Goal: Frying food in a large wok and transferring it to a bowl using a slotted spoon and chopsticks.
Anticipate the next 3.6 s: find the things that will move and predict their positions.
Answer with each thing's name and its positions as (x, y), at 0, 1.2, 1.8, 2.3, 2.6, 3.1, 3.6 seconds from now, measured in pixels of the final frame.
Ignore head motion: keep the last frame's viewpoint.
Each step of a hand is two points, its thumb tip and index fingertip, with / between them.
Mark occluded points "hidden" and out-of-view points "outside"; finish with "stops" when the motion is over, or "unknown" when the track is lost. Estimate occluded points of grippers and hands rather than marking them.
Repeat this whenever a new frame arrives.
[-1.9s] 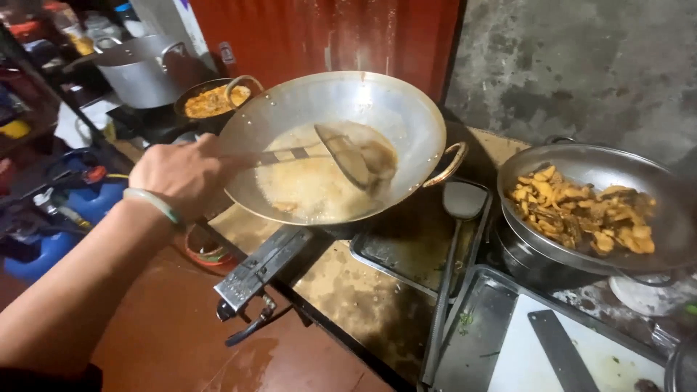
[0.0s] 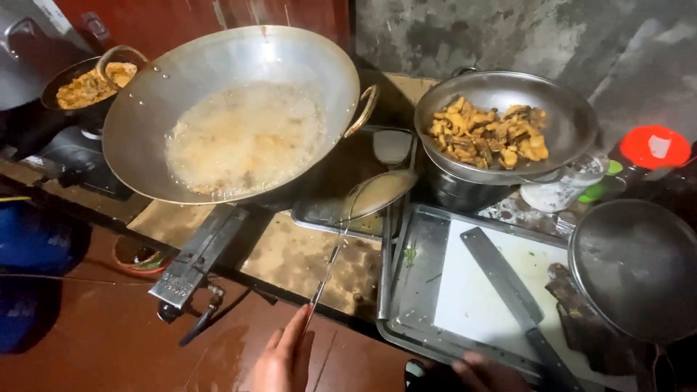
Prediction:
wire mesh skimmer with red handle: (354, 212) (361, 167) (367, 147) (344, 165) (337, 165) (358, 176) (345, 193)
long-handled metal wok spatula: (388, 223) (437, 251) (435, 219) (428, 207) (427, 210) (445, 212) (433, 227)
left hand: (311, 335)/(307, 306) (326, 251)/(324, 230) (334, 212)/(333, 197) (332, 216)/(326, 202) (330, 221)/(327, 207) (332, 254)/(329, 235) (329, 284)/(322, 262)

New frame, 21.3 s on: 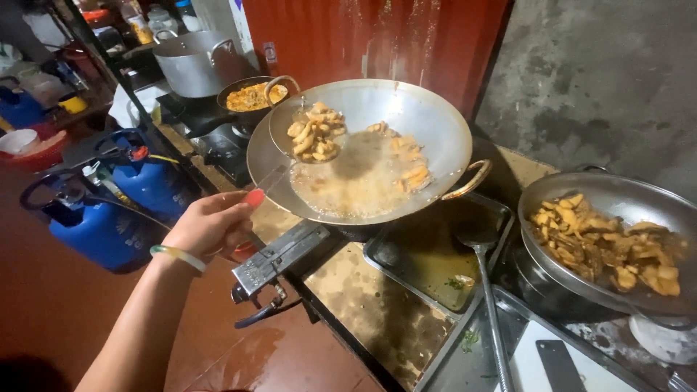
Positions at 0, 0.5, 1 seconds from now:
wire mesh skimmer with red handle: (292, 159) (295, 174) (316, 154)
long-handled metal wok spatula: (489, 303) (489, 303) (499, 320)
scoop of golden fried pieces: (316, 133) (323, 153) (351, 138)
left hand: (250, 210)/(248, 198) (250, 219)/(248, 208) (253, 208)/(268, 199)

